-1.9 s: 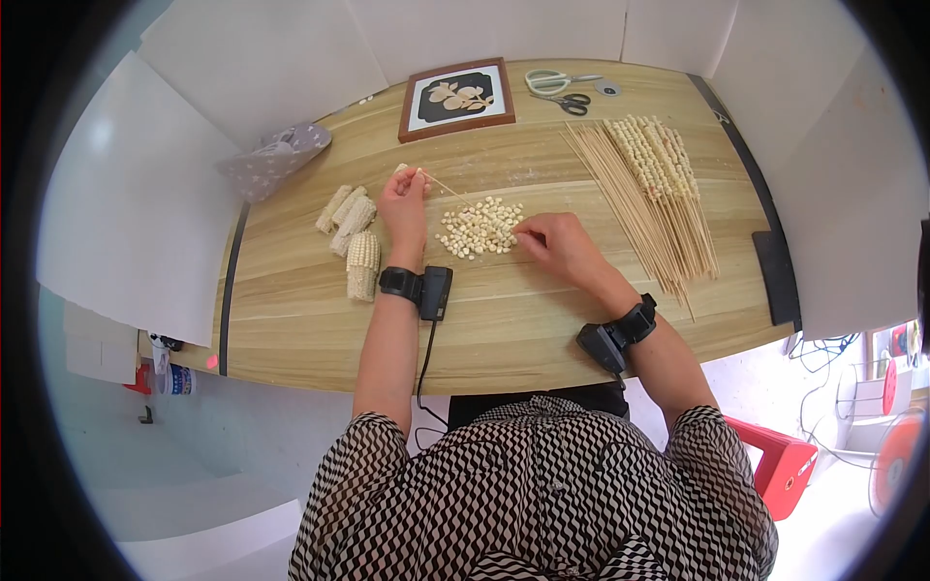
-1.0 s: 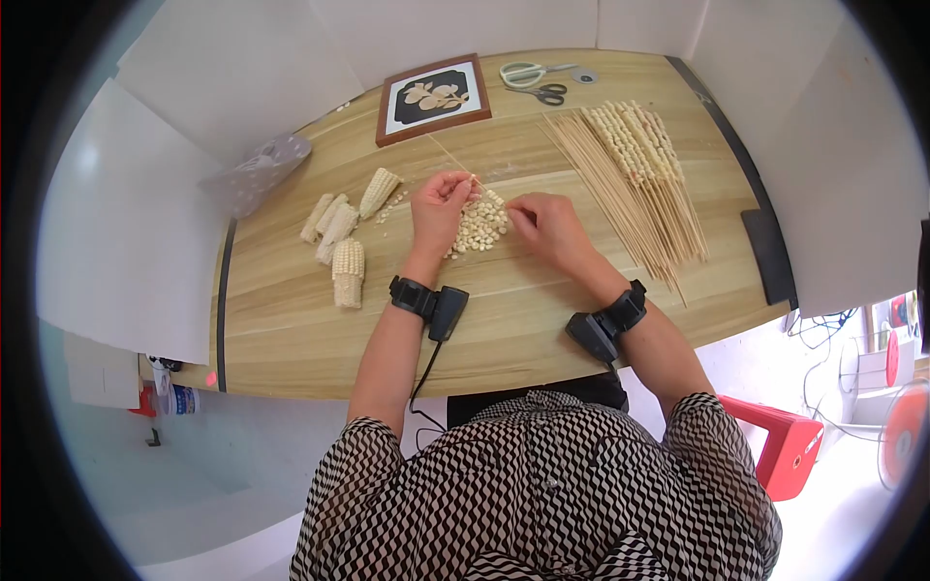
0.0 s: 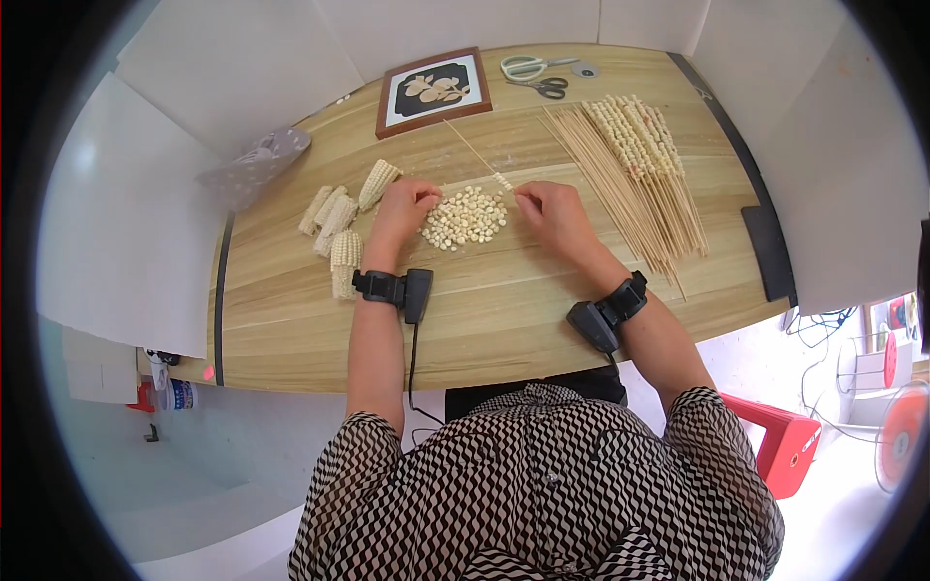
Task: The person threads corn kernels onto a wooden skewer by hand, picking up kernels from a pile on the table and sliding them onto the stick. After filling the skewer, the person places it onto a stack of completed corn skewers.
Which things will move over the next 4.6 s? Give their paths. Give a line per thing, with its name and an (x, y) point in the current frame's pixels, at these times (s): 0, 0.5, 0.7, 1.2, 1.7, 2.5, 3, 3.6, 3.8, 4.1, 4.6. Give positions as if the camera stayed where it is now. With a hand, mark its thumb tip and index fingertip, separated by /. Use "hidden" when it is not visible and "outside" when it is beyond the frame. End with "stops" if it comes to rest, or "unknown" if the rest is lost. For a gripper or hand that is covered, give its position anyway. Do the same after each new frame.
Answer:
wooden skewer with corn kernels: (481, 157) (480, 158) (479, 158) (443, 194) (442, 194) (441, 193) (442, 193) (461, 178) (469, 169) stops
pale corn kernel: hidden hidden (434, 196) (397, 168) (394, 167) (392, 167) (401, 170) (457, 174) (480, 179) hidden hidden
left hand: (432, 199)/(433, 196) (432, 208)/(432, 203) (432, 203)/(430, 199) (393, 171)/(397, 164) (391, 171)/(396, 162) (389, 168)/(395, 161) (400, 170)/(404, 163) (450, 176)/(457, 168) (469, 182)/(479, 173) (469, 180)/(479, 167) (461, 193)/(464, 186)
right hand: (523, 198)/(519, 194) (522, 200)/(519, 196) (522, 200)/(518, 197) (499, 223)/(496, 220) (500, 225)/(497, 223) (500, 226)/(495, 220) (500, 224)/(498, 221) (510, 213)/(507, 210) (514, 207)/(512, 204) stops

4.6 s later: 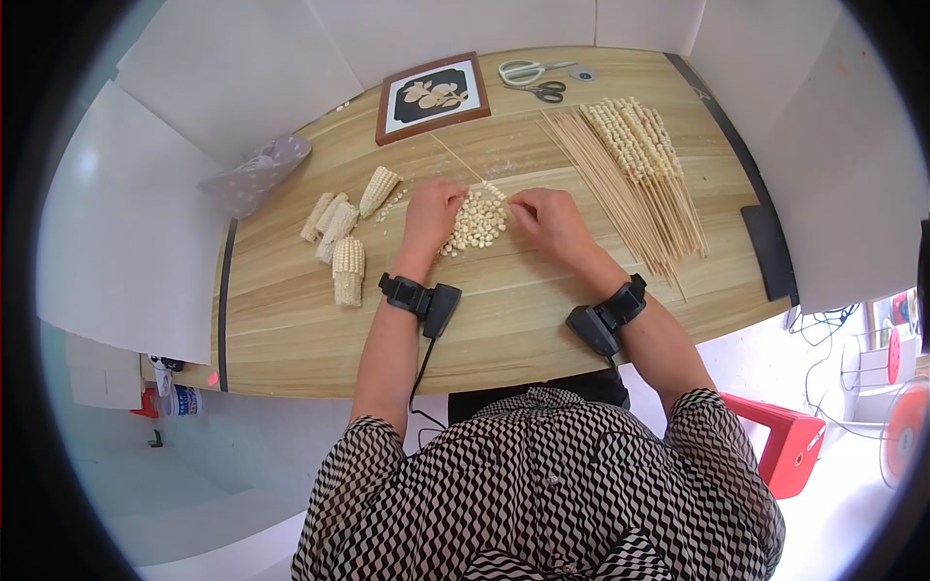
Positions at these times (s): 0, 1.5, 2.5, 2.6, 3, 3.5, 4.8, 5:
wooden skewer with corn kernels: (471, 170) (440, 202) (446, 195) (448, 191) (468, 169) (460, 164) (463, 167) (454, 181)
pale corn kernel: hidden (395, 175) (409, 170) (426, 171) (481, 180) (474, 177) hidden hidden
left hand: (461, 198)/(463, 191) (396, 179)/(393, 172) (407, 174)/(408, 168) (421, 174)/(422, 168) (475, 185)/(478, 176) (462, 178)/(460, 172) (424, 212)/(422, 210) (413, 190)/(413, 186)
right hand: (515, 208)/(513, 204) (497, 231)/(493, 225) (500, 226)/(498, 225) (501, 223)/(499, 222) (513, 209)/(510, 204) (512, 210)/(509, 202) (512, 210)/(510, 203) (505, 218)/(503, 213)

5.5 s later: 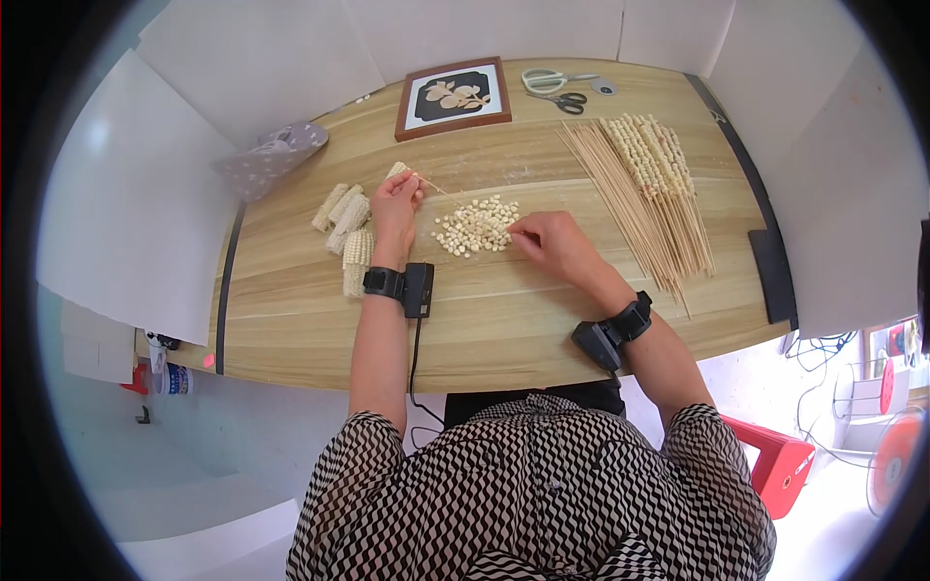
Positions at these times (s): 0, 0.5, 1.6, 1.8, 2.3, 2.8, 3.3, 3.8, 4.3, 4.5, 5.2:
wooden skewer with corn kernels: (462, 203) (465, 204) (487, 176) (487, 177) (487, 179) (484, 180) (477, 185) (460, 202) stops
pale corn kernel: (416, 174) (420, 174) (494, 185) hidden hidden hidden hidden hidden hidden hidden hidden
pale corn kernel: hidden hidden hidden hidden hidden hidden (437, 181) (412, 169) stops
left hand: (414, 177)/(413, 172) (418, 176)/(417, 170) (485, 189)/(493, 179) (452, 181)/(456, 173) (442, 224)/(443, 216) (444, 218)/(442, 215) (436, 185)/(435, 185) (409, 173)/(410, 165) (410, 172)/(410, 165) (411, 172)/(412, 166) (412, 168)/(422, 168)
right hand: (517, 236)/(514, 232) (518, 236)/(516, 233) (531, 218)/(528, 213) (531, 218)/(528, 213) (531, 219)/(527, 215) (529, 221)/(526, 215) (524, 224)/(522, 220) (515, 235)/(512, 231) stops

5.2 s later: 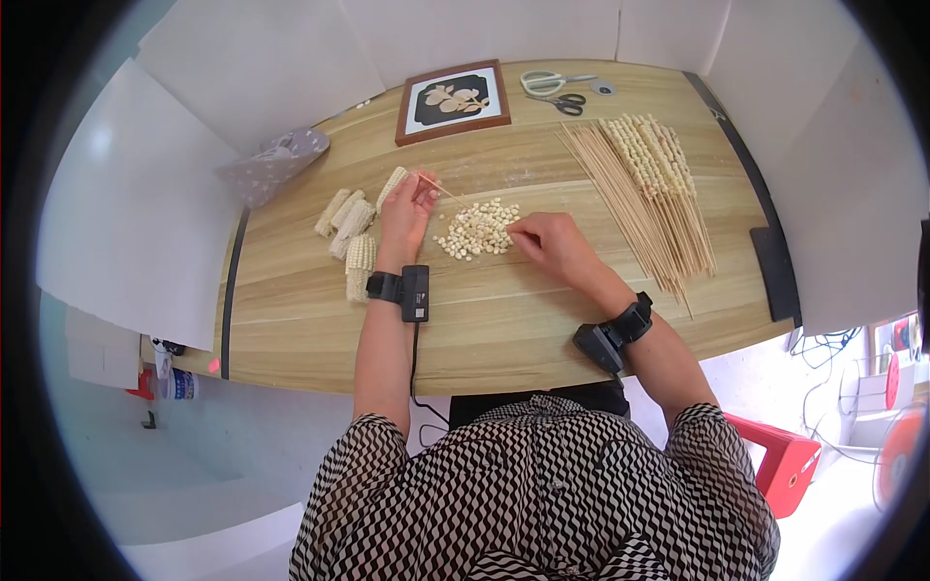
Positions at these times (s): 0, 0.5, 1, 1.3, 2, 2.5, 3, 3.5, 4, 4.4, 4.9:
wooden skewer with corn kernels: (461, 202) (476, 185) (482, 178) (483, 179) (471, 190) (461, 207) (468, 201) (481, 180) (479, 181) stops
pale corn kernel: (416, 174) (484, 193) hidden hidden hidden hidden hidden hidden hidden hidden hidden
pale corn kernel: hidden hidden hidden hidden (430, 179) (414, 176) (437, 177) (486, 186) hidden hidden hidden
left hand: (412, 173)/(422, 173) (463, 180)/(475, 182) (454, 177)/(466, 181) (433, 206)/(433, 203) (429, 182)/(430, 178) (413, 179)/(412, 174) (432, 179)/(431, 174) (478, 189)/(482, 181) (438, 186)/(438, 178) (433, 239)/(434, 234) (446, 208)/(444, 205)
right hand: (518, 237)/(514, 233) (522, 227)/(520, 224) (527, 222)/(526, 218) (528, 223)/(526, 219) (521, 229)/(520, 226) (516, 238)/(513, 235) (517, 235)/(515, 230) (526, 222)/(525, 219) stops

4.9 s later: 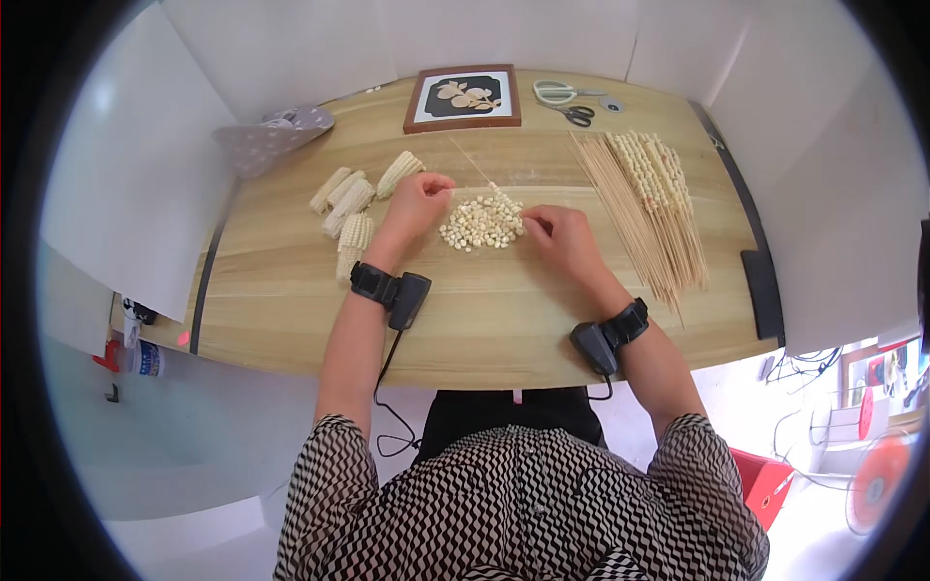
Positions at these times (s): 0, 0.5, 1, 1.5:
wooden skewer with corn kernels: (485, 177) (468, 181) (474, 178) (451, 200)
pale corn kernel: hidden hidden (440, 221) (408, 172)
left hand: (448, 197)/(446, 195) (421, 200)/(422, 198) (435, 221)/(433, 216) (405, 177)/(405, 171)
right hand: (528, 222)/(526, 216) (519, 227)/(517, 220) (521, 222)/(521, 217) (509, 239)/(506, 234)

